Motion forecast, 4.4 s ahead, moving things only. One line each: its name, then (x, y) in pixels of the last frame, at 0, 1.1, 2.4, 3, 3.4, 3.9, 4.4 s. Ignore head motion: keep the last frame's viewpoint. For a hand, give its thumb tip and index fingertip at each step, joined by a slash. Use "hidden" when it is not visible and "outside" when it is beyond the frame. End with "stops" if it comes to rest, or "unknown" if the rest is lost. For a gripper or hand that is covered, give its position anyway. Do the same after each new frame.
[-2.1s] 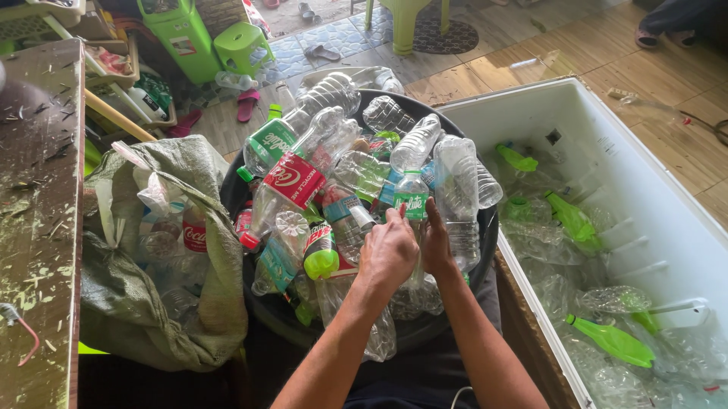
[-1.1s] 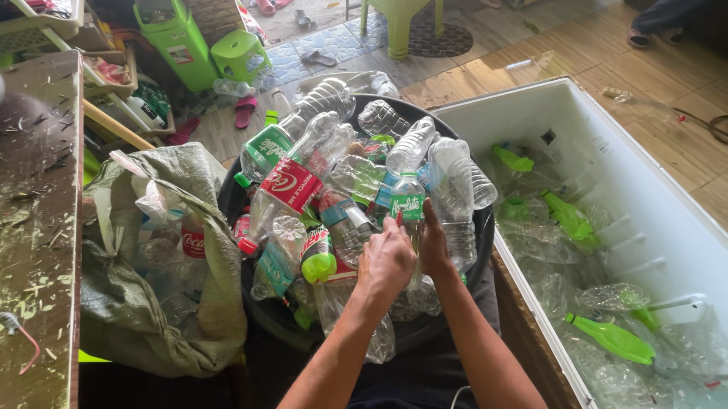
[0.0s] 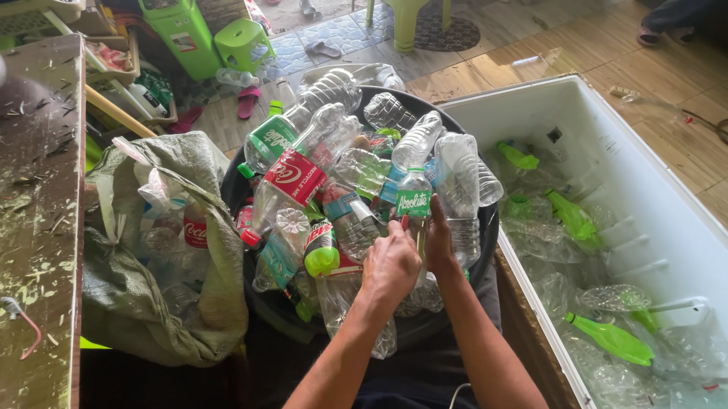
small clear water bottle: (415, 222) (416, 221) (404, 246) stops
red utility knife: (404, 225) (399, 231) (381, 215) (388, 217) stops
green bottle label: (414, 203) (414, 198) (401, 215) (401, 215) (397, 214) stops
left hand: (407, 236)/(401, 241) (408, 240)/(404, 242) (389, 214)/(385, 221) (407, 224)/(385, 206) (395, 230)/(377, 208) (393, 221)/(375, 198) (395, 220)/(375, 198)
right hand: (428, 196)/(411, 186) (419, 198)/(398, 190) (415, 214)/(398, 220) (415, 200)/(400, 227) (415, 208)/(397, 226) (409, 214)/(397, 210) (414, 213)/(405, 210)

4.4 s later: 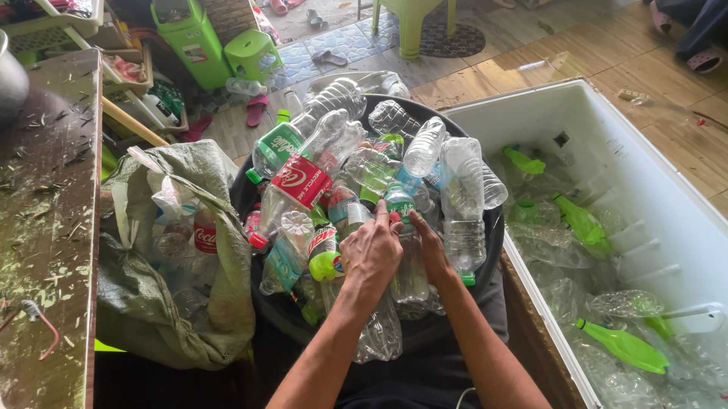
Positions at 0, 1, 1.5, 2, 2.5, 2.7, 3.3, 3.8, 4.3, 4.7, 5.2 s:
red utility knife: (394, 220) (392, 214) (382, 217) (367, 213) (379, 223) (382, 227) (376, 226) (381, 229) (374, 230) (366, 231) (393, 297)
green bottle label: (402, 212) (402, 215) (401, 218) (402, 225) hidden hidden hidden hidden (402, 233) (408, 221) (405, 224)
left hand: (399, 221)/(380, 201) (398, 217)/(380, 200) (397, 213)/(378, 205) (379, 211)/(375, 208) (392, 221)/(380, 212) (404, 226)/(390, 222) (396, 223)/(385, 232) (395, 227)/(391, 233) (395, 228)/(398, 236) (385, 235)/(380, 219) (386, 238)/(378, 213)
right hand: (419, 215)/(410, 213) (420, 208)/(405, 207) (426, 212)/(410, 217) (431, 204)/(406, 205) (414, 214)/(414, 207) (428, 217)/(397, 223) (402, 222)/(401, 221) (399, 234)/(394, 231) (425, 232)/(407, 239) (436, 225)/(410, 235) (433, 233)/(411, 240)

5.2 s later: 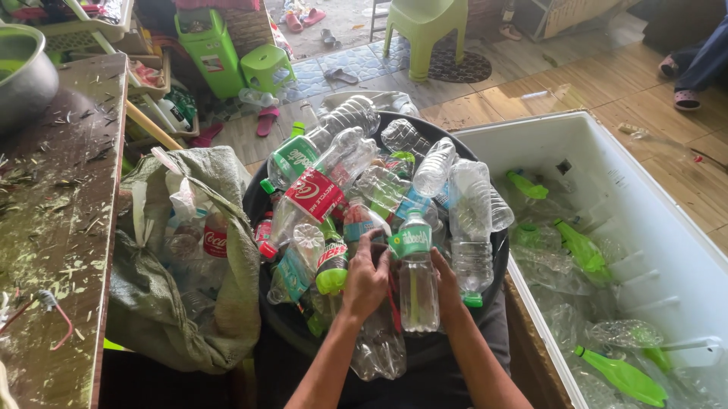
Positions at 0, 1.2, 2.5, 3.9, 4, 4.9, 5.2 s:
left hand: (392, 254)/(385, 228) (404, 249)/(382, 224) (401, 246)/(393, 242) (401, 244)/(397, 244) (399, 245)/(396, 245) (403, 242)/(398, 243) (397, 241)/(397, 241)
right hand: (437, 251)/(415, 257) (439, 255)/(413, 255) (429, 253)/(415, 262) (422, 269)/(412, 254) (422, 271)/(412, 254) stops

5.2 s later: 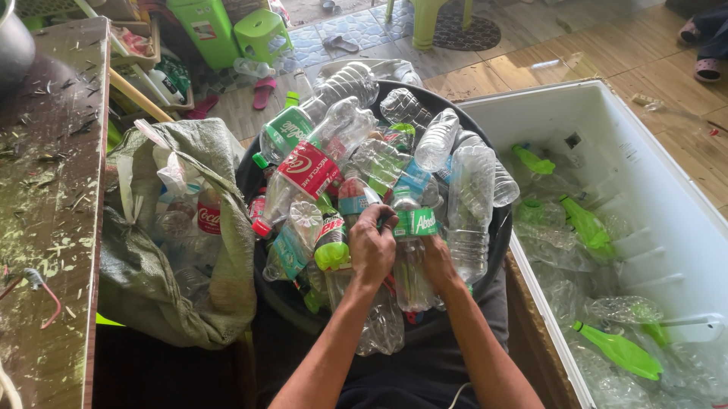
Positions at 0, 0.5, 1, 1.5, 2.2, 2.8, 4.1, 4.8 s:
green bottle label: (414, 223) (416, 221) (426, 224) (422, 225) (425, 227) (421, 249) (418, 260) (414, 262)
left hand: (398, 217)/(398, 217) (405, 218)/(399, 209) (400, 219)/(404, 219) (404, 219)/(407, 218) (402, 224)/(405, 223) (414, 227)/(391, 214) (404, 233)/(405, 232) (407, 231)/(407, 234)
right hand: (420, 252)/(410, 230) (417, 252)/(410, 233) (415, 254)/(414, 231) (419, 251)/(414, 240) (413, 247)/(411, 237) (424, 223)/(410, 234) stops

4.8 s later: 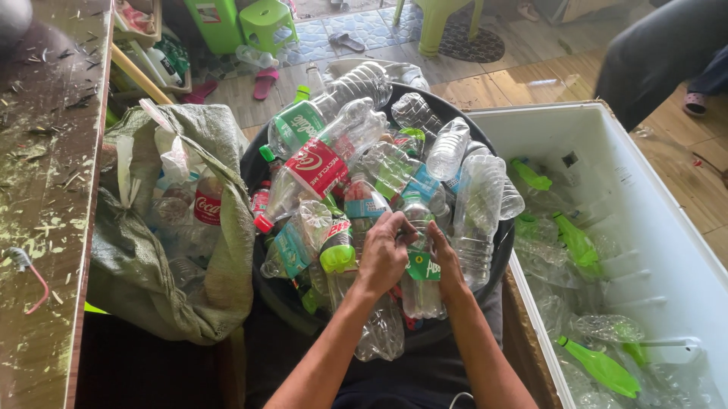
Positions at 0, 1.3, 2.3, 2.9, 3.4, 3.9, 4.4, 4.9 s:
small clear water bottle: (420, 257) (422, 259) (426, 272) (426, 272) (429, 271) (432, 261) (429, 255) (476, 258)
red utility knife: (397, 293) (397, 293) (397, 293) (397, 293) (411, 279) (424, 265) (465, 211) (548, 208)
green bottle label: (422, 266) hidden hidden (401, 231) (397, 227) stops
left hand: (417, 234)/(417, 237) (399, 219)/(403, 221) (405, 221)/(393, 202) (402, 223)/(401, 220) (391, 281)/(393, 278) (394, 273)/(389, 269) (452, 240)/(424, 220) (496, 242)/(470, 219)
right hand: (434, 223)/(424, 228) (440, 222)/(416, 227) (445, 236)/(416, 242) (447, 245)/(422, 244) (426, 235)/(425, 227) (457, 243)/(423, 239) (442, 251)/(430, 229) (490, 247)/(480, 225)

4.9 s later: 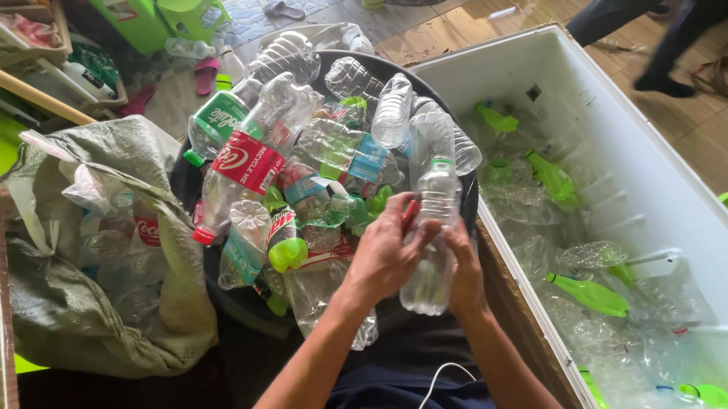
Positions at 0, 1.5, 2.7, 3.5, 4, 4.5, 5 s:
red utility knife: (408, 214) (470, 274) (417, 281) (303, 240) (311, 160) (343, 155) (334, 154)
large clear bottle with green cap: (433, 148) (436, 197) (418, 182) (370, 228) (361, 224) stops
left hand: (444, 221)/(422, 198) (460, 278)/(457, 280) (421, 311)/(430, 261) (325, 239)/(322, 207) (341, 162)/(344, 150) (370, 159)/(368, 163) (364, 158)/(364, 146)
right hand: (446, 225)/(435, 201) (538, 183)/(526, 194) (448, 187)/(446, 168) (359, 256)/(365, 189) (346, 241)/(353, 183) (357, 231)/(366, 194) (353, 228)/(364, 187)

